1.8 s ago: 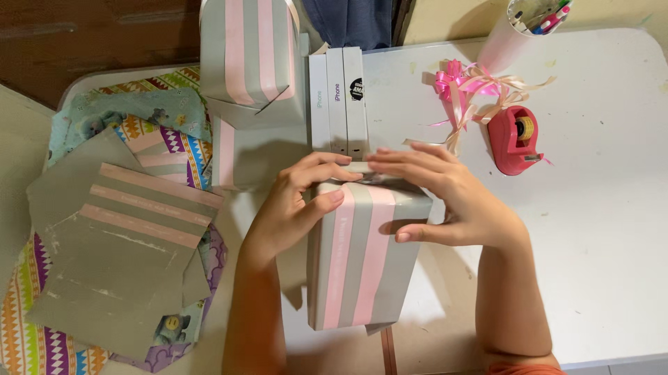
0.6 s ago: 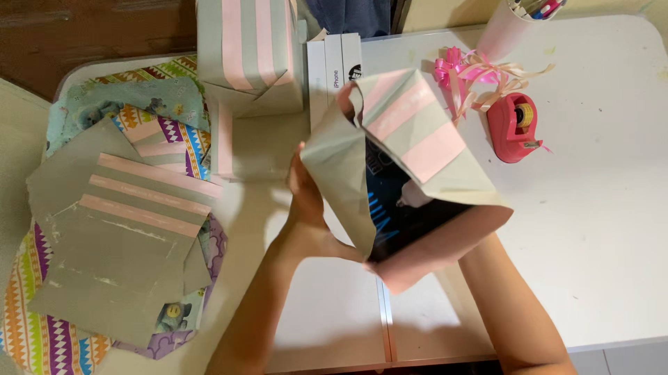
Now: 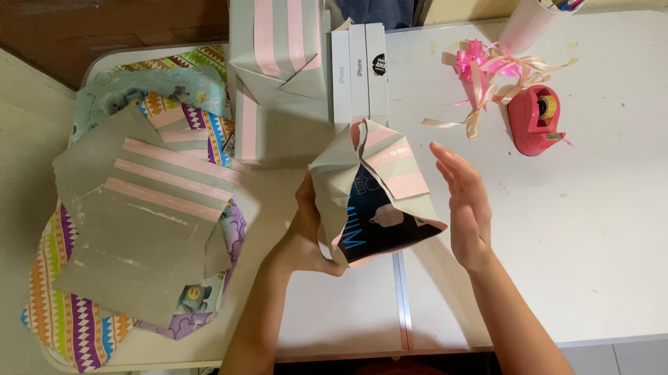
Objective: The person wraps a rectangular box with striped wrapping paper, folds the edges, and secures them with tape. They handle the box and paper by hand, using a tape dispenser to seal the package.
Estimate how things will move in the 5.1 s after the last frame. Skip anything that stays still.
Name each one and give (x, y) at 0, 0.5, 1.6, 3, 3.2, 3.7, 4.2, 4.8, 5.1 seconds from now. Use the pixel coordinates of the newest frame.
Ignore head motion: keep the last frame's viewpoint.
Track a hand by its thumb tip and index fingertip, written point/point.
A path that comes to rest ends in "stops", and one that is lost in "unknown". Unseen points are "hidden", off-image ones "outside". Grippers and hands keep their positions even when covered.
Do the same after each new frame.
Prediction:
box in gray and pink striped wrapping paper: (374, 196) (369, 201) (358, 206) (361, 212) (364, 212) (365, 211) (364, 200) (367, 197) (363, 203)
left hand: (343, 264)/(306, 168) (356, 273)/(312, 209) (361, 260)/(356, 237) (358, 260)/(351, 258) (357, 265)/(351, 262) (347, 288)/(272, 189) (365, 251)/(307, 205) (352, 257)/(301, 213) (345, 245)/(337, 222)
right hand: (463, 206)/(448, 157) (381, 259)/(381, 217) (387, 283)/(392, 219) (392, 249)/(378, 215) (385, 247)/(384, 210) (390, 268)/(384, 224) (400, 234)/(448, 167) (391, 245)/(393, 220) (385, 249)/(402, 187)

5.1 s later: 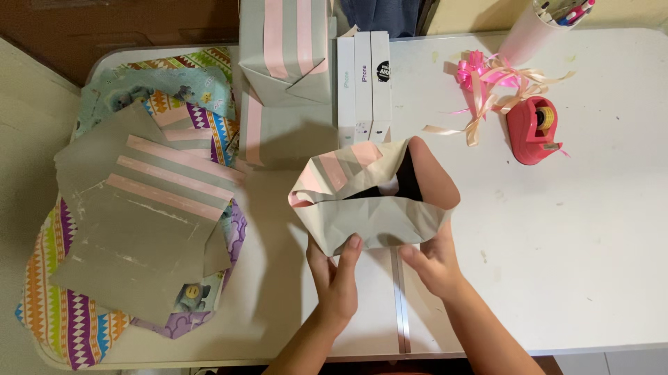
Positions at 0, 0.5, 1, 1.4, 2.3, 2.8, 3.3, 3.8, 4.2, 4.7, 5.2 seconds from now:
box in gray and pink striped wrapping paper: (374, 198) (378, 191) (374, 190) (365, 192) (352, 217) (350, 210) (339, 219) (341, 205) (342, 209) stops
left hand: (356, 238)/(347, 216) (335, 219)/(334, 193) (371, 260)/(346, 249) (394, 258)/(365, 222) (359, 260)/(302, 209) (331, 274)/(328, 267) (321, 297)/(281, 247) (390, 280)/(362, 275) (389, 282)/(363, 280) (394, 278)/(381, 261) (372, 273)/(354, 279)
right hand: (395, 243)/(413, 183) (403, 207)/(419, 173) (405, 208)/(419, 168) (446, 196)/(430, 141) (388, 289)/(443, 164) (388, 299)/(371, 192) (389, 277)/(360, 205) (363, 278)/(347, 228) (364, 267)/(345, 235) (364, 250)/(344, 234) (366, 246)/(351, 237)

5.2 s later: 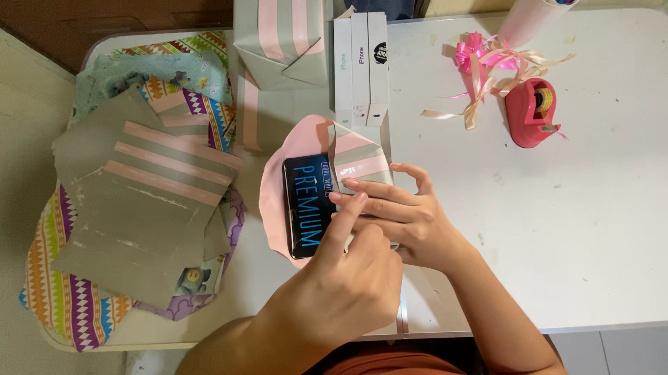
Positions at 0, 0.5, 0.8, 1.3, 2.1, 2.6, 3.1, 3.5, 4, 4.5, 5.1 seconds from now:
left hand: (366, 258)/(348, 264) (314, 341)/(278, 319) (332, 273)/(307, 239) (335, 252)/(329, 236) (343, 252)/(332, 231) (344, 250)/(330, 230) (349, 260)/(337, 237) (350, 255)/(340, 236) (335, 251)/(322, 243) (331, 263)/(332, 242) (334, 261)/(342, 231)
right hand: (360, 232)/(345, 223) (361, 238)/(337, 219) (362, 235)/(347, 213) (358, 242)/(359, 223) (359, 236)/(359, 223) (371, 241)/(349, 233) (361, 256)/(355, 232) (351, 256)/(355, 219) (333, 255)/(330, 246) (340, 266)/(329, 254) (362, 280)/(353, 218)

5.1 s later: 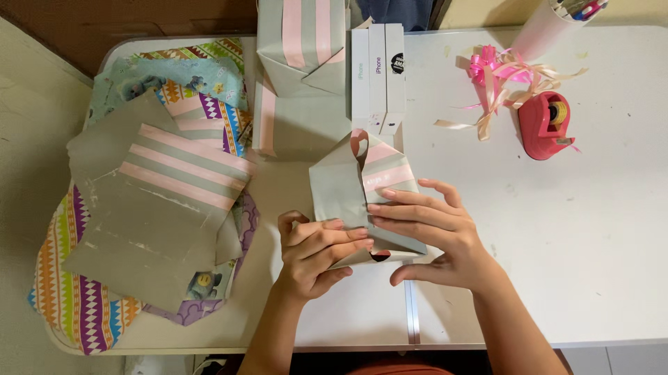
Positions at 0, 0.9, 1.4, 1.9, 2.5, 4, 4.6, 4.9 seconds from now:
left hand: (359, 269)/(367, 239) (354, 231)/(326, 189) (360, 231)/(304, 142) (357, 235)/(337, 161) (358, 214)/(337, 163) (356, 233)/(316, 154) (353, 225)/(322, 155) (359, 229)/(320, 157)
right hand: (388, 289)/(379, 226) (387, 230)/(385, 233) (386, 234)/(392, 198) (407, 216)/(408, 131) (383, 206)/(374, 157) (368, 214)/(380, 130) (372, 212)/(380, 129) (382, 205)/(404, 124)

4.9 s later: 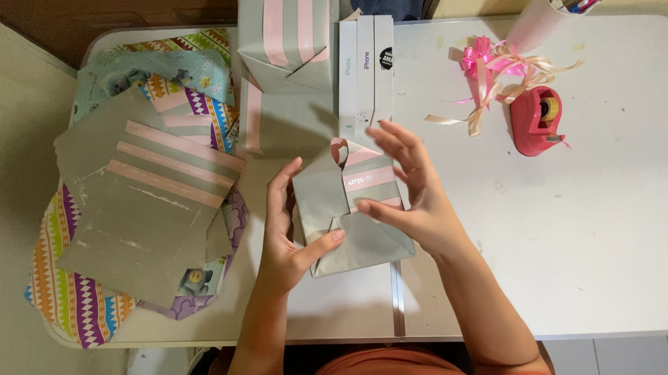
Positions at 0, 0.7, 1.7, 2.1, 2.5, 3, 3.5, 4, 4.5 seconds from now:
left hand: (338, 234)/(298, 161) (331, 234)/(280, 178) (332, 263)/(316, 256) (331, 254)/(316, 250) (335, 235)/(309, 208) (333, 226)/(306, 164) (331, 223)/(309, 162) (338, 224)/(310, 160) (336, 218)/(313, 166)
right hand: (359, 210)/(382, 126) (355, 271)/(379, 198) (373, 243)/(367, 223) (364, 239)/(361, 220) (363, 221)/(366, 215) (360, 221)/(366, 219) (353, 214)/(391, 125) (349, 218)/(360, 115) (486, 139)/(524, 89)

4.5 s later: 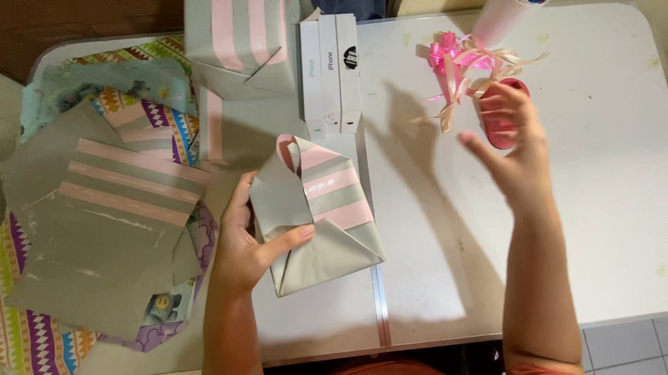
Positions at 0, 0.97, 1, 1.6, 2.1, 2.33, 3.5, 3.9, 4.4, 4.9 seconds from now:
small piece of clear tape: hidden hidden hidden (528, 130) (527, 130) (527, 131) (379, 175) (333, 218) (303, 229) (313, 229)
right hand: (458, 140)/(491, 89) (529, 118)/(530, 126) (530, 118)/(531, 127) (533, 128)/(526, 140) (525, 129)/(521, 141) (522, 134)/(521, 141) (384, 181)/(380, 175) (345, 223)/(338, 214) (311, 230)/(306, 222) (325, 242)/(324, 231)

